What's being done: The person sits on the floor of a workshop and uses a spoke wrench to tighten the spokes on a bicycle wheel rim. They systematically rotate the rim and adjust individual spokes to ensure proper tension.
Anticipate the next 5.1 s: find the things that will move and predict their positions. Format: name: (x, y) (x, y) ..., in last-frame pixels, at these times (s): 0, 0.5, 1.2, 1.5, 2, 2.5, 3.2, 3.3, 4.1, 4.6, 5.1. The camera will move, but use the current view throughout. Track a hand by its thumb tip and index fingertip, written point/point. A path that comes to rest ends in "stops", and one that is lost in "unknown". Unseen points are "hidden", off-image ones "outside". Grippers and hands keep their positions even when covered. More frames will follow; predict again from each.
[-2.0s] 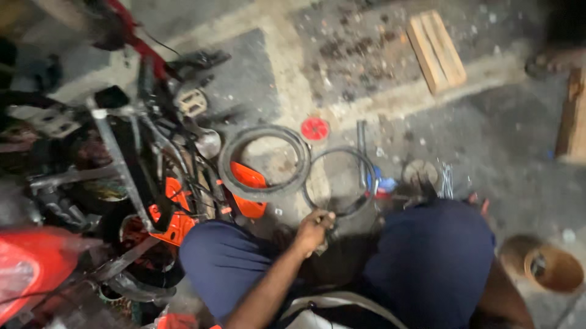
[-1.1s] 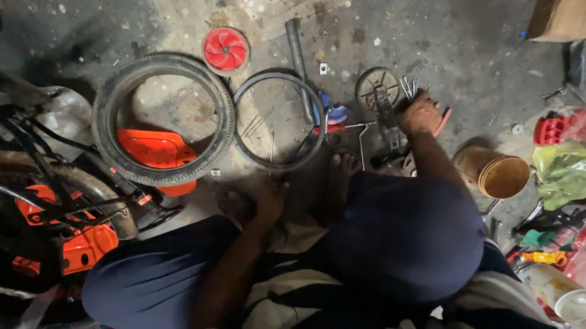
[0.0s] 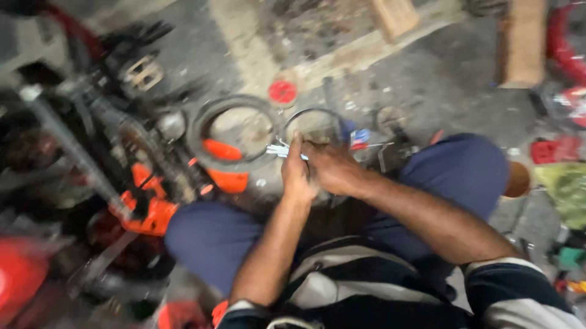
bundle of silver spokes: (287, 153) (269, 131) (267, 124) (270, 122) (271, 122) (269, 123) (267, 124) (271, 128) (272, 126) (279, 124) (281, 124)
single silver spoke: hidden hidden (323, 120) (325, 121) (327, 122) (326, 121) (323, 120) (308, 119) hidden hidden hidden
left hand: (297, 135)/(319, 136) (272, 103)/(290, 111) (307, 111)/(312, 126) (308, 112)/(312, 123) (308, 112)/(312, 124) (306, 112)/(310, 126) (302, 111)/(308, 127) (298, 110)/(304, 126) (294, 109)/(302, 120) (311, 113)/(311, 115) (311, 114)/(312, 116)
right hand: (308, 166)/(302, 148) (316, 152)/(319, 126) (344, 126)/(342, 124) (344, 123)/(345, 123) (341, 126)/(343, 122) (339, 127)/(342, 123) (346, 121)/(341, 124) (340, 125)/(336, 127) (341, 128)/(342, 127) (350, 121)/(350, 124) (345, 123)/(346, 129)

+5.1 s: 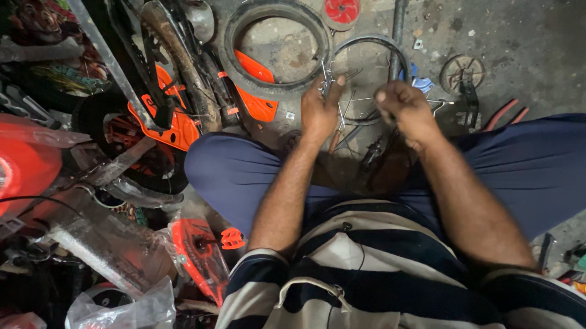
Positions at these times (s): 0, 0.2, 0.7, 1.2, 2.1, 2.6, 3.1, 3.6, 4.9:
bundle of silver spokes: (330, 90) (329, 90) (330, 90) (330, 89) (345, 96) (339, 92) (337, 101) (342, 99) (327, 84)
single silver spoke: (360, 100) (362, 98) (362, 99) (363, 99) (358, 110) (356, 116) hidden hidden hidden
left hand: (342, 79)/(340, 81) (342, 79)/(339, 77) (343, 79)/(338, 79) (343, 80)/(338, 83) (356, 85)/(349, 83) (349, 85)/(352, 96) (342, 84)/(349, 96) (361, 95)/(360, 100) (353, 77)/(349, 77)
right hand: (378, 91)/(377, 98) (383, 89)/(380, 95) (379, 95)/(379, 96) (382, 97)/(382, 94) (357, 123)/(357, 118) (360, 122)/(362, 123) (365, 115)/(367, 111) (382, 100)/(383, 101) (372, 88)/(370, 101)

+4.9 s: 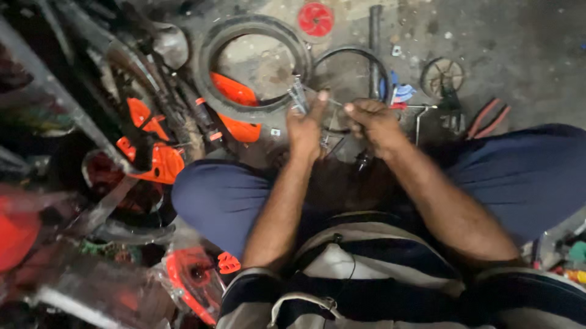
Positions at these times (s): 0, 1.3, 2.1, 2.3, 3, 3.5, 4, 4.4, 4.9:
bundle of silver spokes: (302, 103) (295, 108) (294, 106) (293, 105) (294, 107) (308, 125) (304, 111) (313, 113) (311, 113)
single silver spoke: (330, 100) (310, 99) (310, 98) (310, 98) (308, 98) (406, 116) hidden hidden hidden
left hand: (326, 96)/(323, 95) (316, 96)/(315, 88) (315, 96)/(313, 88) (315, 95)/(314, 88) (316, 97)/(313, 89) (316, 109)/(321, 113) (300, 91)/(317, 90) (317, 98)/(330, 96) (311, 95)/(324, 97)
right hand: (346, 105)/(345, 117) (332, 107)/(336, 109) (335, 105)/(330, 104) (340, 105)/(330, 102) (330, 111)/(328, 115) (415, 93)/(413, 90) (331, 120)/(333, 121) (330, 124)/(328, 123) (326, 128)/(326, 124)

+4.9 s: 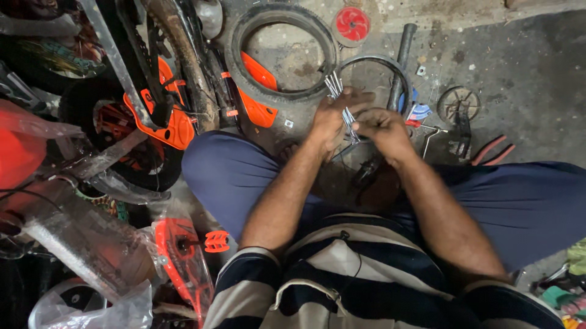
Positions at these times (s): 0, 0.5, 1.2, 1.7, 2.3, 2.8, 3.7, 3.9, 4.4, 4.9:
bundle of silver spokes: (342, 107) (341, 104) (337, 103) (339, 102) (332, 99) (326, 98) (337, 102) stops
single silver spoke: hidden (368, 97) (363, 97) (362, 101) (360, 98) (362, 90) (367, 109) (363, 102) (368, 104) (368, 104)
left hand: (347, 89)/(358, 94) (358, 95)/(354, 104) (356, 95)/(358, 93) (356, 99)/(352, 104) (346, 91)/(346, 97) (347, 89)/(347, 94) (355, 96)/(351, 101) (354, 93)/(347, 91) stops
right hand: (354, 125)/(354, 121) (387, 102)/(390, 100) (386, 97)/(381, 99) (378, 104)/(378, 105) (383, 98)/(380, 107) (365, 112)/(366, 115) (372, 113)/(384, 102) (384, 102)/(380, 102) (377, 107)/(377, 99) (376, 106)/(379, 105)

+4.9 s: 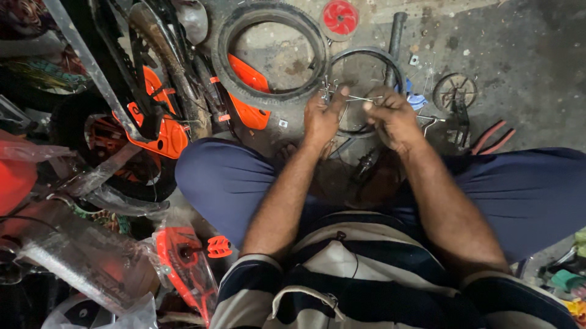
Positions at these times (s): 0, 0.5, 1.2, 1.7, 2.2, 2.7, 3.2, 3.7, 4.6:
bundle of silver spokes: (328, 97) (327, 97) (327, 98) (327, 98) (311, 99) (327, 113) (336, 105) (348, 115) (302, 90)
single silver spoke: (360, 99) (355, 99) (359, 100) (355, 102) (365, 121) hidden hidden hidden hidden
left hand: (346, 90)/(341, 89) (345, 89)/(340, 90) (345, 91)/(339, 91) (346, 94)/(340, 94) (325, 86)/(323, 90) (333, 101)/(336, 96) (343, 95)/(348, 85) (360, 110)/(366, 98) (314, 85)/(316, 87)
right hand: (368, 100)/(371, 99) (369, 99)/(369, 94) (369, 102)/(366, 97) (367, 98)/(362, 103) (369, 127)/(370, 125) (425, 88)/(435, 90) (374, 75)/(376, 71) (366, 99)/(367, 99) (402, 88)/(399, 100)

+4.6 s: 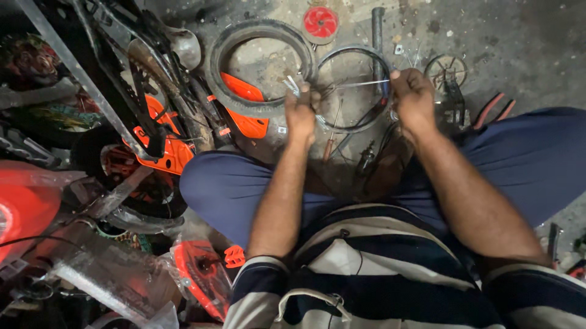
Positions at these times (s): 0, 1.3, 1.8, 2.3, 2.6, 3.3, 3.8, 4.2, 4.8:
bundle of silver spokes: (297, 93) (307, 89) (304, 88) (303, 87) (303, 87) (302, 85) (306, 89) (317, 102) (324, 104)
single silver spoke: (363, 83) (339, 97) (337, 98) (334, 97) (334, 99) (333, 99) (330, 102) (342, 87) (337, 91)
left hand: (308, 87)/(310, 88) (322, 79)/(328, 87) (313, 79)/(322, 93) (313, 77)/(320, 91) (314, 78)/(320, 92) (313, 79)/(319, 91) (316, 81)/(322, 92) (322, 92)/(324, 86) (332, 95)/(337, 83)
right hand: (393, 73)/(392, 86) (363, 95)/(359, 98) (351, 102)/(354, 97) (354, 105)/(355, 99) (354, 102)/(349, 105) (356, 104)/(352, 99) (349, 103)/(348, 98) (349, 103)/(351, 106) (339, 112)/(339, 108)

